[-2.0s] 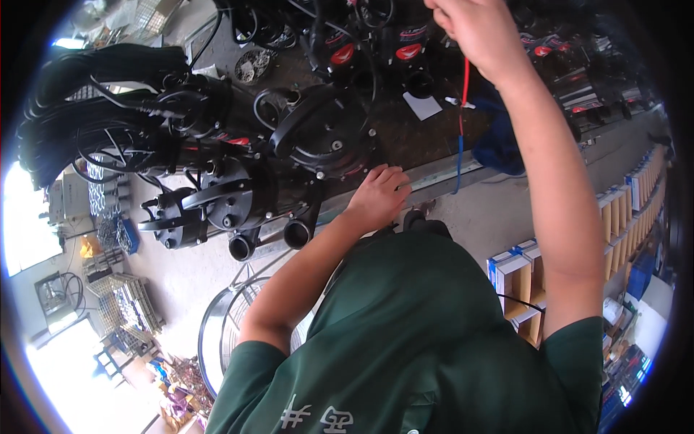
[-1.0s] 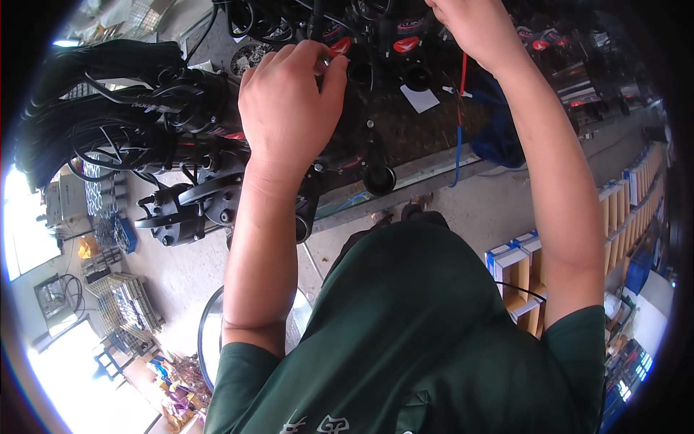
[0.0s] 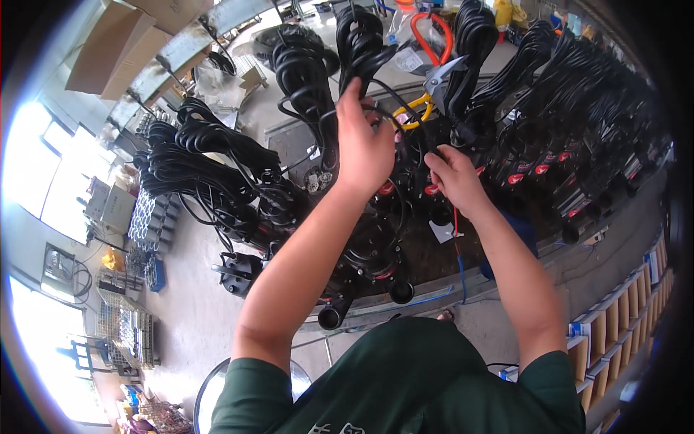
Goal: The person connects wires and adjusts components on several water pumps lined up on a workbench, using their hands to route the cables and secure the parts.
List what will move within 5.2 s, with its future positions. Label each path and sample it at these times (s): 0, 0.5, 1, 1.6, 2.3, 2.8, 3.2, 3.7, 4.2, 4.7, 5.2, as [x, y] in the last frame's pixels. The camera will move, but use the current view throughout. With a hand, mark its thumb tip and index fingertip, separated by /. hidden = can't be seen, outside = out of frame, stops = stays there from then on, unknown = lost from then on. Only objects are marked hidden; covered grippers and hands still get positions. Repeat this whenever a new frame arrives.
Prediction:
red and blue test lead: [455, 222] [465, 225] [486, 208] [551, 255] [563, 258] [546, 199] [535, 202] [517, 203] [482, 188] [451, 181] [501, 210]
coiled black power cable: [358, 49] [357, 55] [344, 41] [517, 248] [454, 277] stops
black power cord with plug: hidden hidden hidden hidden [437, 134] [515, 136] [503, 152] [491, 155] [459, 136] [441, 138] [493, 157]
left hand: [379, 123]/[362, 87] [383, 82]/[339, 66] [351, 41]/[343, 40] [495, 260]/[494, 239] [441, 151]/[433, 141] [511, 131]/[506, 125] [501, 146]/[497, 140] [487, 153]/[486, 145] [404, 195]/[398, 183] [393, 203]/[380, 206] [380, 210]/[371, 215]
right hand: [428, 156]/[430, 168] [432, 158]/[437, 172] [443, 130]/[446, 137] [541, 234]/[540, 223] [571, 241]/[572, 225] [531, 158]/[520, 156] [515, 157]/[509, 158] [498, 159]/[496, 161] [454, 148]/[454, 132] [428, 147]/[434, 143] [488, 191]/[493, 188]

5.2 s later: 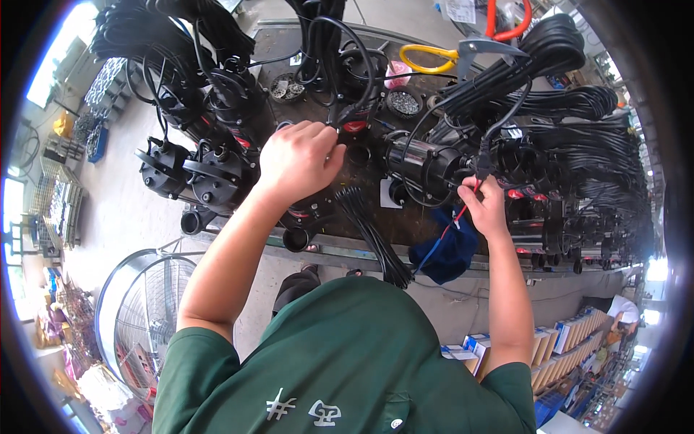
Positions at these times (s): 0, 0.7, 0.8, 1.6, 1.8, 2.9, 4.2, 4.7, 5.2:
red and blue test lead: [463, 210] [453, 210] [459, 213] [480, 211] [493, 206] [528, 218] [521, 192] [501, 238] [500, 231]
black and steel water pump: [425, 165] [420, 164] [424, 166] [455, 163] [446, 190] [391, 149] [388, 151] [419, 192] [406, 188]
black power cord with plug: [484, 157] [476, 153] [482, 156] [492, 161] [516, 161] [544, 206] [531, 183] [528, 187] [534, 182]
left hand: [337, 148]/[324, 150] [410, 217]/[414, 211] [413, 212]/[416, 206] [459, 227]/[475, 219] [486, 184]/[484, 163] [427, 88]/[425, 99] [423, 90]/[425, 87] [451, 186]/[463, 173] [444, 169]/[454, 146]
right hand: [461, 186]/[466, 185] [451, 189]/[457, 187] [455, 191]/[461, 189] [485, 185]/[476, 189] [507, 177]/[497, 172] [523, 234]/[530, 210] [517, 209]/[522, 182] [509, 194]/[523, 156] [514, 174]/[518, 170]

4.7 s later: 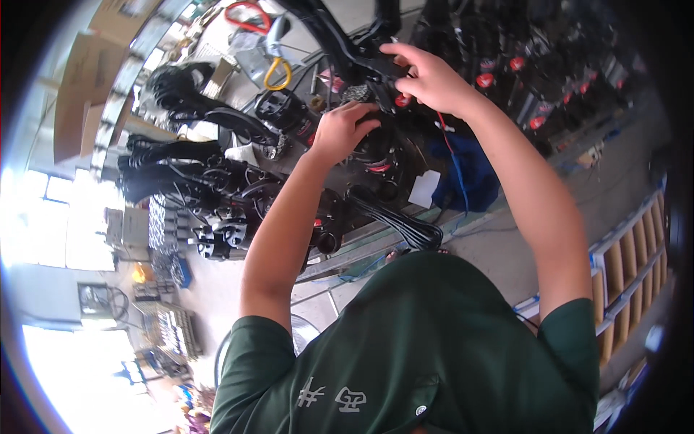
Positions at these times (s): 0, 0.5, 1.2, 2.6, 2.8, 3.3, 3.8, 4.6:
red and blue test lead: [442, 122] [430, 117] [442, 123] [467, 63] [470, 71] [474, 78] [486, 88] [467, 100]
black and steel water pump: [372, 146] [361, 151] [375, 128] [363, 136] [367, 145] [380, 118] stops
black and steel water pump: [287, 115] [287, 115] [287, 115] [287, 115] [287, 115] [287, 115] [306, 133] [305, 130]
black power cord with plug: [382, 67] [380, 60] [387, 62] hidden [358, 81] stops
black power cord with plug: hidden hidden hidden [450, 19] [458, 20] [462, 26] [464, 23] [442, 20]
left hand: [374, 122]/[375, 106] [361, 117]/[349, 96] [402, 191]/[405, 179] [363, 93]/[354, 92] [371, 113]/[362, 107] [394, 80]/[385, 75] [292, 111]/[284, 98] [286, 96]/[283, 94]
right hand: [402, 85]/[382, 51] [388, 70]/[397, 63] [399, 75]/[404, 69] [436, 6]/[438, 12] [451, 3]/[447, 13] [457, 15]/[447, 11] [451, 25]/[445, 19] [435, 38]/[439, 46]

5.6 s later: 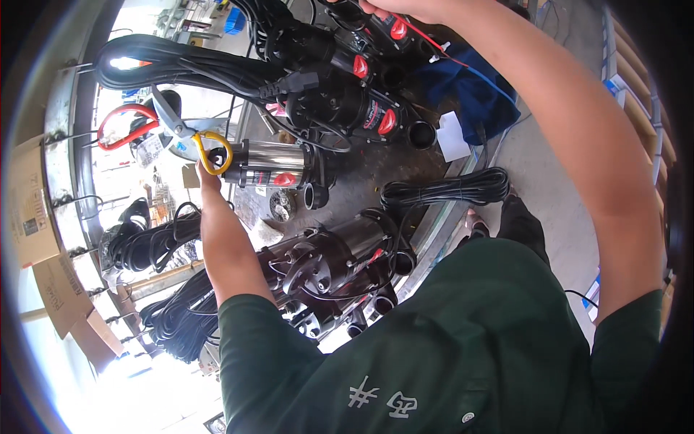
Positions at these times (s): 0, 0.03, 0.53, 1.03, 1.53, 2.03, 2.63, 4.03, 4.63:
red and blue test lead: [425, 38] [425, 39] [423, 35] [423, 34] [427, 15] [438, 13] [434, 14] [428, 4] [449, 18]
black and steel water pump: [271, 165] [272, 166] [270, 173] [280, 176] [291, 169] [282, 155] [288, 167] [279, 172] [270, 176]
left hand: [208, 150]/[213, 147] [207, 151]/[212, 148] [203, 163]/[211, 161] [220, 183]/[222, 181] [256, 139]/[251, 150] [210, 145]/[211, 148] [242, 156]/[232, 151] [337, 154]/[324, 157] [326, 63]/[318, 65]

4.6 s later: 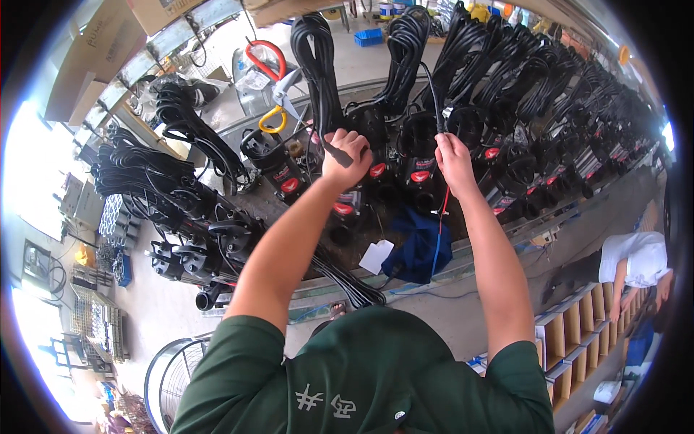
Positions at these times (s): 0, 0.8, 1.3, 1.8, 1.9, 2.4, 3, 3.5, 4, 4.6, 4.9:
red and blue test lead: [446, 202] [466, 333] [474, 390] [516, 359] [512, 351] [527, 274] [499, 186] [491, 193] [488, 185] [496, 171] [506, 171]
coiled black power cable: [349, 282] [349, 282] [336, 272] [320, 265] [315, 259] [304, 244] stops
black and steel water pump: [345, 190] [322, 180] [318, 174] stops
black and steel water pump: [372, 146] [372, 146] [372, 146] [372, 146] [372, 146] [372, 146] [372, 146] [372, 146] [372, 146] [359, 154] [373, 165]
black power cord with plug: hidden hidden hidden hidden hidden hidden [462, 115] [450, 116] [454, 128] [464, 118] [485, 118]
left hand: [367, 154]/[363, 149] [319, 148]/[315, 130] [383, 312]/[390, 286] [333, 314]/[338, 308] [326, 315]/[330, 308] [384, 222]/[384, 215] [464, 112]/[462, 107] [448, 117]/[445, 113] [448, 136]/[448, 134] [399, 198]/[397, 186] [398, 201]/[397, 191]
right hand: [438, 136]/[434, 144] [472, 304]/[468, 304] [499, 404]/[501, 400] [527, 361]/[530, 349] [528, 349]/[534, 333] [547, 251]/[547, 252] [484, 141]/[475, 141] [465, 129]/[460, 140] [469, 147]/[469, 144] [495, 144]/[500, 141] [506, 144]/[511, 143]

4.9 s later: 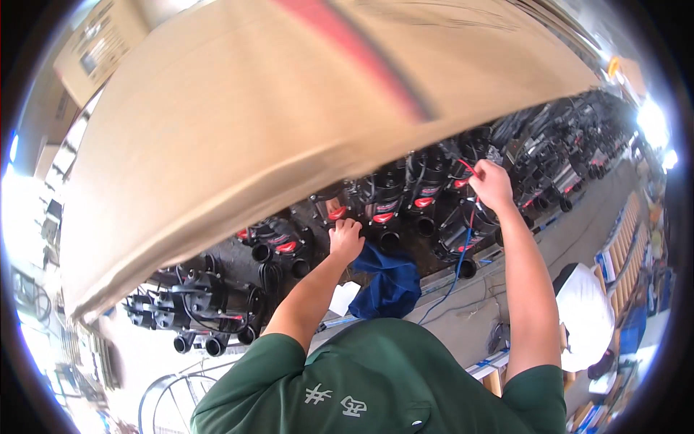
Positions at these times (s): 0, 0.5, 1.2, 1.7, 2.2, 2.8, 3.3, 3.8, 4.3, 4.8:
red and blue test lead: [474, 206] [480, 199] [481, 196] [481, 194] [484, 192] [489, 182] [487, 187] [444, 207] [433, 226] [453, 230]
black and steel water pump: [282, 237] [282, 237] [282, 237] [282, 237] [273, 224] stops
black and steel water pump: [249, 237] [249, 237] [249, 237] [249, 237] [249, 237] [249, 237] [234, 211] [231, 212] [226, 214] [238, 221]
black and steel water pump: [332, 204] [332, 221] [342, 236] [335, 236] [337, 246] stops
black power cord with plug: [450, 150] [464, 145] [466, 144] [469, 143] [470, 141] [474, 138] [470, 140] [437, 150] [411, 162] [421, 164]
left hand: [361, 239]/[359, 229] [354, 269]/[352, 268] [368, 297]/[366, 291] [349, 288]/[350, 280] [315, 268]/[312, 258] [298, 258]/[296, 254] [272, 243]/[270, 240] [273, 247]/[268, 240] [268, 250]/[262, 241] [373, 239]/[384, 224]
right hand: [473, 177]/[479, 176] [477, 172]/[482, 171] [479, 170]/[482, 169] [481, 165]/[483, 167] [482, 165]/[484, 166] [485, 166]/[487, 167] [483, 167]/[485, 167] [435, 172]/[431, 139] [411, 176]/[414, 179] [426, 173]/[430, 158]

